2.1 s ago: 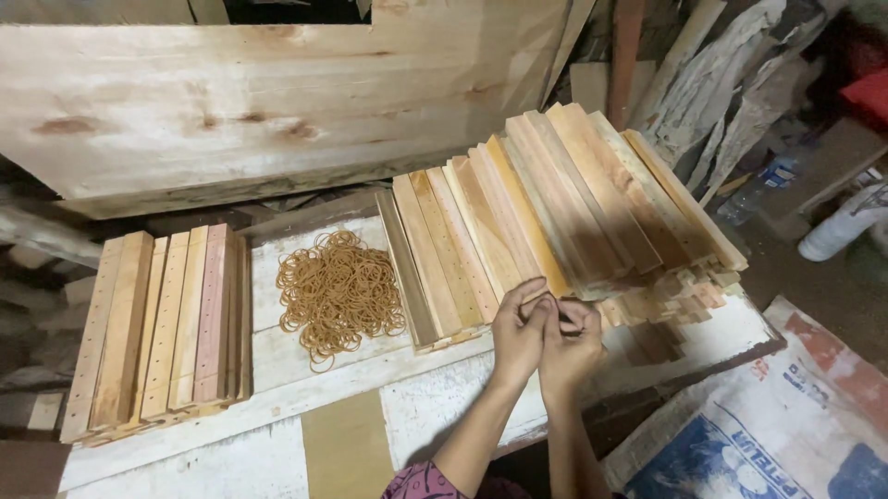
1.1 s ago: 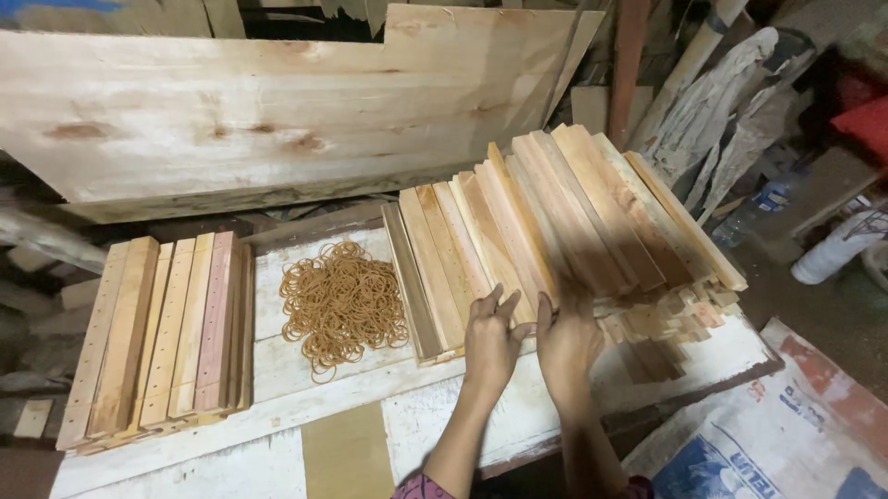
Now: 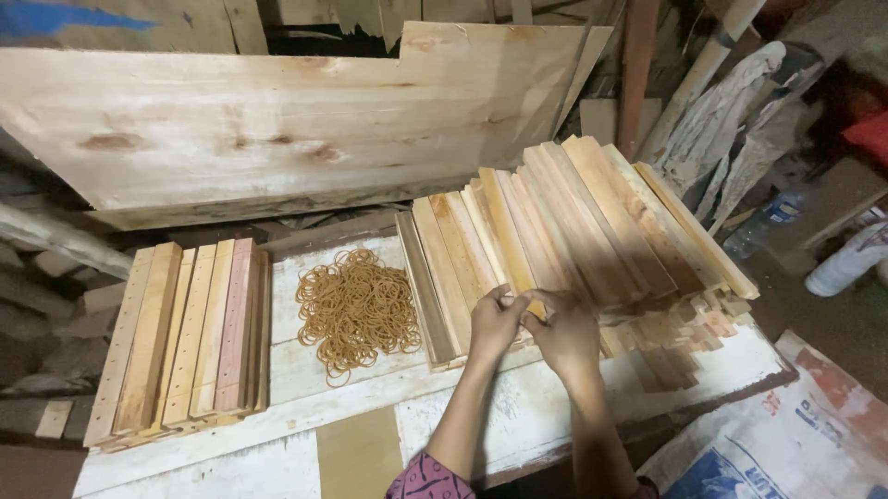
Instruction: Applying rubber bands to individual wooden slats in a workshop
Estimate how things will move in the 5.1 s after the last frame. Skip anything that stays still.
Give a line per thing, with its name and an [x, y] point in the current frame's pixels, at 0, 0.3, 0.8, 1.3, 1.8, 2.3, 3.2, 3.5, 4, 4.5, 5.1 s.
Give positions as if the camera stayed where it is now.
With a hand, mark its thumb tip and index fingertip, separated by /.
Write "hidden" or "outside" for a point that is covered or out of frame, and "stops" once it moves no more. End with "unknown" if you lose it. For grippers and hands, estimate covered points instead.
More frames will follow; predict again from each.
yellow-orange wooden slat: [511, 244] [496, 273] [345, 405] [325, 442] [321, 439] [319, 441] [311, 443] [311, 443] [318, 439] [308, 433] [307, 436]
tan rubber band: hidden hidden hidden hidden hidden hidden [342, 358] [371, 377] [432, 397] [401, 413] [406, 405]
left hand: [533, 296]/[514, 292] [506, 325]/[498, 320] [242, 467]/[217, 455] [224, 483]/[203, 486] [225, 484]/[199, 485] [222, 487]/[202, 486] [322, 377]/[311, 358] [371, 383]/[378, 372] [398, 436]/[386, 400] [384, 420]/[372, 393] [385, 421]/[371, 395]
right hand: [520, 312]/[529, 294] [507, 325]/[507, 337] [430, 360]/[455, 327] [415, 424]/[425, 394] [410, 416]/[420, 389] [409, 416]/[416, 391] [345, 353]/[344, 348] [385, 363]/[381, 367] [434, 417]/[435, 384] [389, 442]/[387, 430] [433, 396]/[424, 396]

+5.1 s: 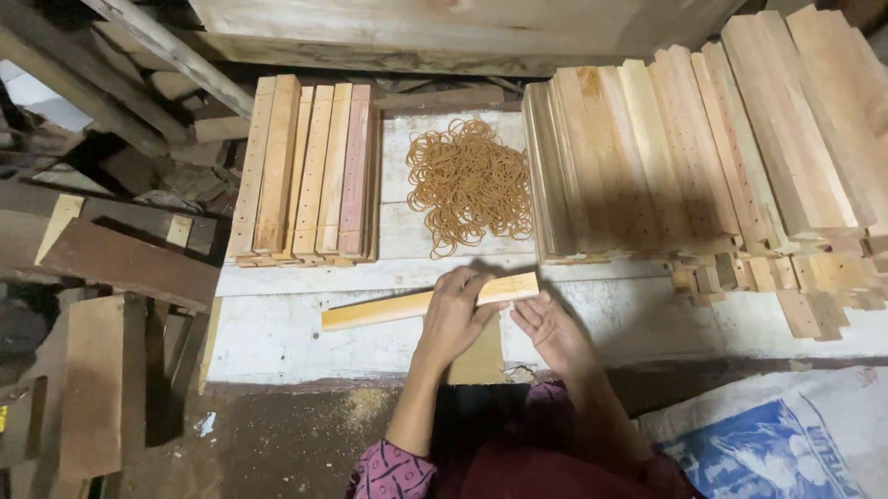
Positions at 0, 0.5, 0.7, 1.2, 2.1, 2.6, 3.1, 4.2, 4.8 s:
yellow-orange wooden slat: [429, 302] [432, 317] [433, 317] [439, 335] [487, 236] [428, 307] [418, 311] [421, 312] [418, 300]
tan rubber band: [516, 295] [521, 313] [520, 313] [528, 344] [405, 335] [344, 330] [343, 328] [341, 329] [332, 335]
tan rubber band: hidden hidden hidden hidden hidden hidden [477, 241] [515, 279] [500, 324]
left hand: [505, 307]/[492, 279] [508, 330]/[504, 301] [510, 332]/[506, 302] [519, 366]/[512, 327] [456, 320]/[447, 292] [444, 330]/[437, 285] [490, 309]/[486, 284] [488, 312]/[485, 287] [485, 287]/[478, 260]
right hand: [545, 293]/[537, 292] [524, 332]/[518, 299] [513, 329]/[502, 293] [517, 366]/[502, 339] [513, 269]/[505, 253] [531, 282]/[531, 270] [478, 247]/[471, 243] [510, 285]/[519, 266] [551, 348]/[518, 411]

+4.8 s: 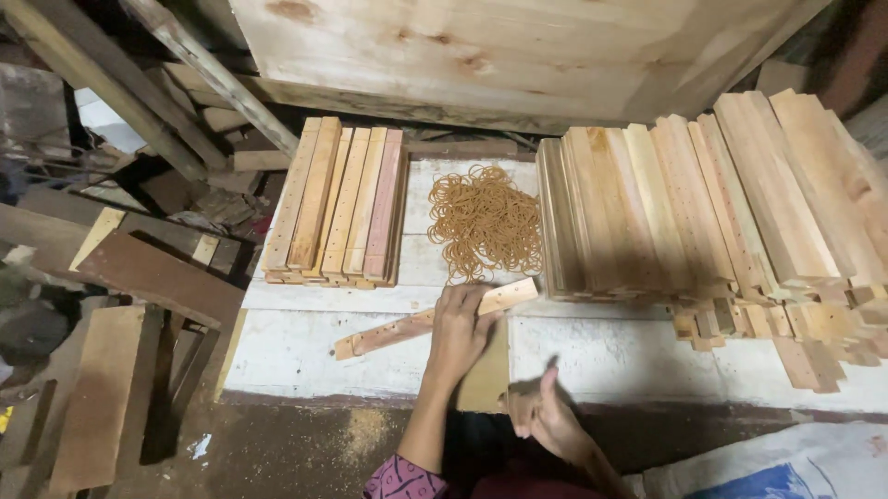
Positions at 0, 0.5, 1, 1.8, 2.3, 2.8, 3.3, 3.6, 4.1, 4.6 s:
yellow-orange wooden slat: [436, 319] [438, 337] [458, 355] [452, 265] [365, 190] [339, 185] [338, 193] [338, 183] [330, 199] [330, 199]
tan rubber band: [352, 347] [351, 348] [371, 344] [424, 198] hidden hidden hidden hidden hidden hidden
tan rubber band: [511, 347] [524, 327] [545, 368] [474, 331] hidden hidden hidden hidden hidden hidden
left hand: [498, 311]/[492, 286] [509, 343]/[503, 316] [526, 384]/[528, 357] [472, 334]/[458, 310] [351, 237]/[351, 228] [320, 232]/[317, 227] [315, 243]/[321, 234] [329, 235]/[300, 216] [651, 291]/[653, 285] [791, 255]/[771, 233]
right hand: [558, 371]/[526, 433] [534, 316]/[526, 305] [543, 369]/[533, 348] [479, 341]/[478, 324] [357, 248]/[368, 222] [335, 234]/[347, 210] [332, 245]/[338, 229] [336, 252]/[341, 225] [620, 308]/[611, 293] [855, 270]/[875, 254]

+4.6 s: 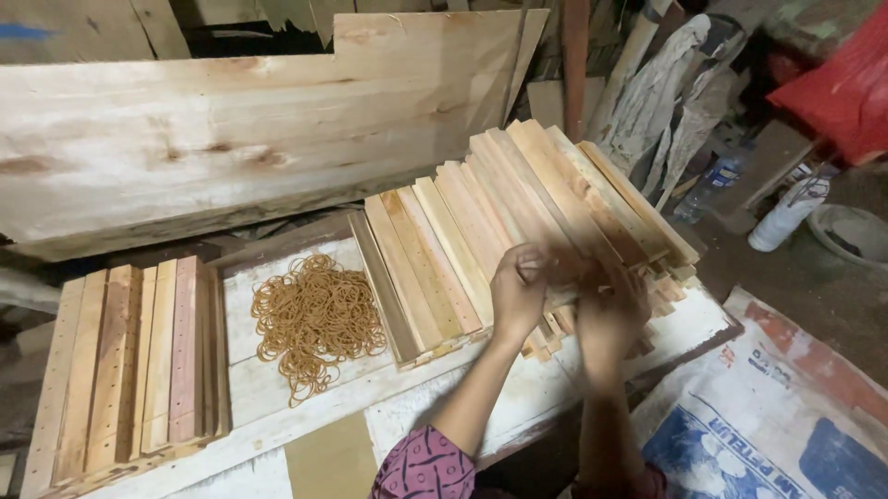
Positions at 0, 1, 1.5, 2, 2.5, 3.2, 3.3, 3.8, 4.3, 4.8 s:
pale wooden slat: [527, 202] [525, 201] [500, 226] [396, 356] [313, 456] [294, 463] stops
left hand: [552, 263]/[537, 247] [548, 261]/[513, 236] [532, 263]/[511, 252] [316, 471]/[330, 398] outside/[213, 498] outside outside outside [362, 431]/[342, 395] [359, 423]/[344, 400]
right hand: [593, 261]/[596, 246] [579, 269]/[578, 260] [556, 276]/[553, 286] [411, 332]/[437, 293] [360, 426]/[377, 382] [364, 414]/[355, 379] [369, 410]/[359, 383] [379, 407]/[369, 375] [378, 406]/[365, 369] [351, 363]/[341, 353]

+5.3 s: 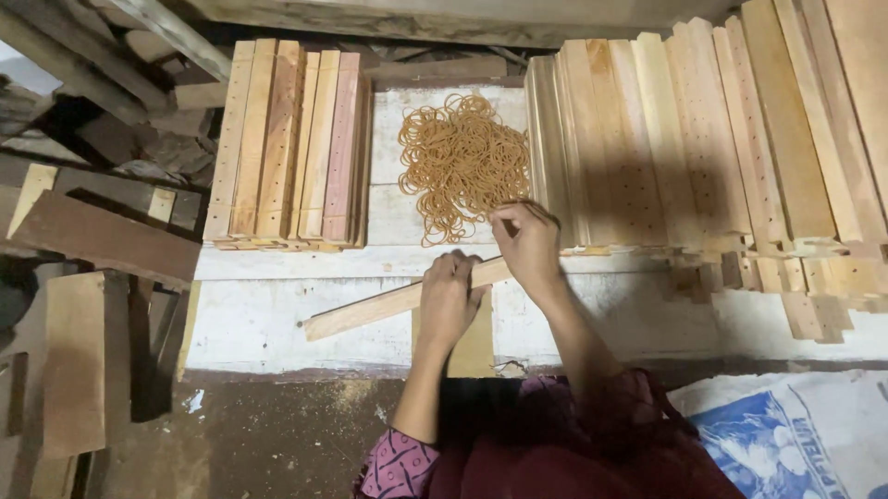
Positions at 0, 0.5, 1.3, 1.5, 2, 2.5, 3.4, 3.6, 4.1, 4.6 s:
pale wooden slat: [411, 297] [409, 297] [416, 289] [416, 299] [425, 322] [427, 326] [475, 203] [484, 236] [417, 290] [414, 289]
tan rubber band: [493, 218] [508, 240] [512, 306] [509, 288] [508, 315] [509, 322] hidden hidden [337, 312] [336, 311]
left hand: [487, 291]/[476, 264] [483, 293]/[476, 265] [488, 277]/[478, 251] [495, 296]/[482, 269] [503, 337]/[497, 303] [503, 344]/[509, 316] [477, 289]/[451, 257] [441, 307]/[439, 271] [407, 318]/[404, 286] [469, 293]/[462, 266]
right hand: [490, 216]/[491, 215] [505, 247]/[512, 238] [544, 341]/[504, 379] [557, 293]/[535, 277] [517, 304]/[511, 293] [507, 337]/[494, 306] [461, 323]/[468, 284] [478, 291]/[481, 237] [521, 262]/[517, 257] [517, 261]/[514, 262]

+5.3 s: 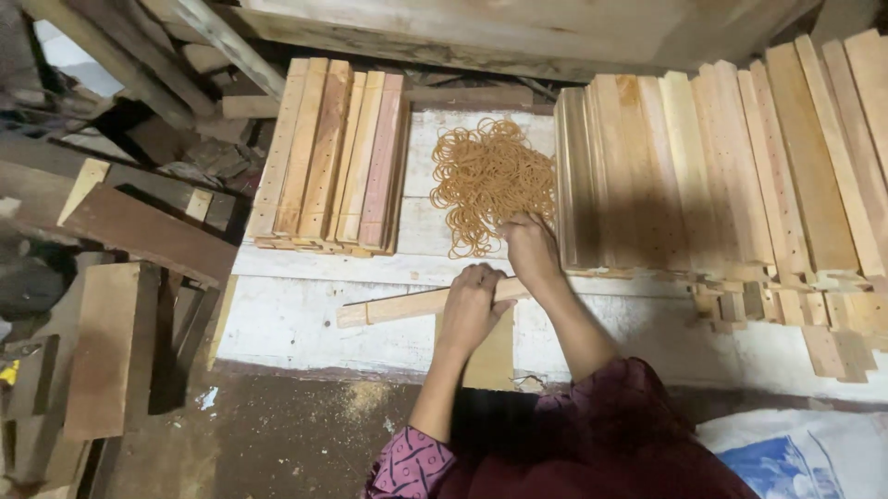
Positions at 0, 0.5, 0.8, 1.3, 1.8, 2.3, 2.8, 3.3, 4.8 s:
tan rubber band: [501, 229] [508, 268] [525, 278] [535, 291] [536, 289] [539, 291] [542, 283] [536, 284] [527, 316]
left hand: [508, 305]/[503, 277] [508, 267]/[509, 258] [529, 270]/[530, 269] [533, 290]/[533, 292] [521, 288]/[521, 289] [538, 294]/[537, 293] [534, 286]/[530, 288] [528, 292]/[519, 295] [521, 291]/[507, 263]
right hand: [503, 232]/[495, 233] [512, 269]/[511, 259] [526, 278]/[525, 267] [538, 291]/[532, 291] [556, 274]/[551, 274] [547, 289]/[539, 287] [550, 284]/[551, 281] [553, 287]/[550, 283] [577, 325]/[568, 339]

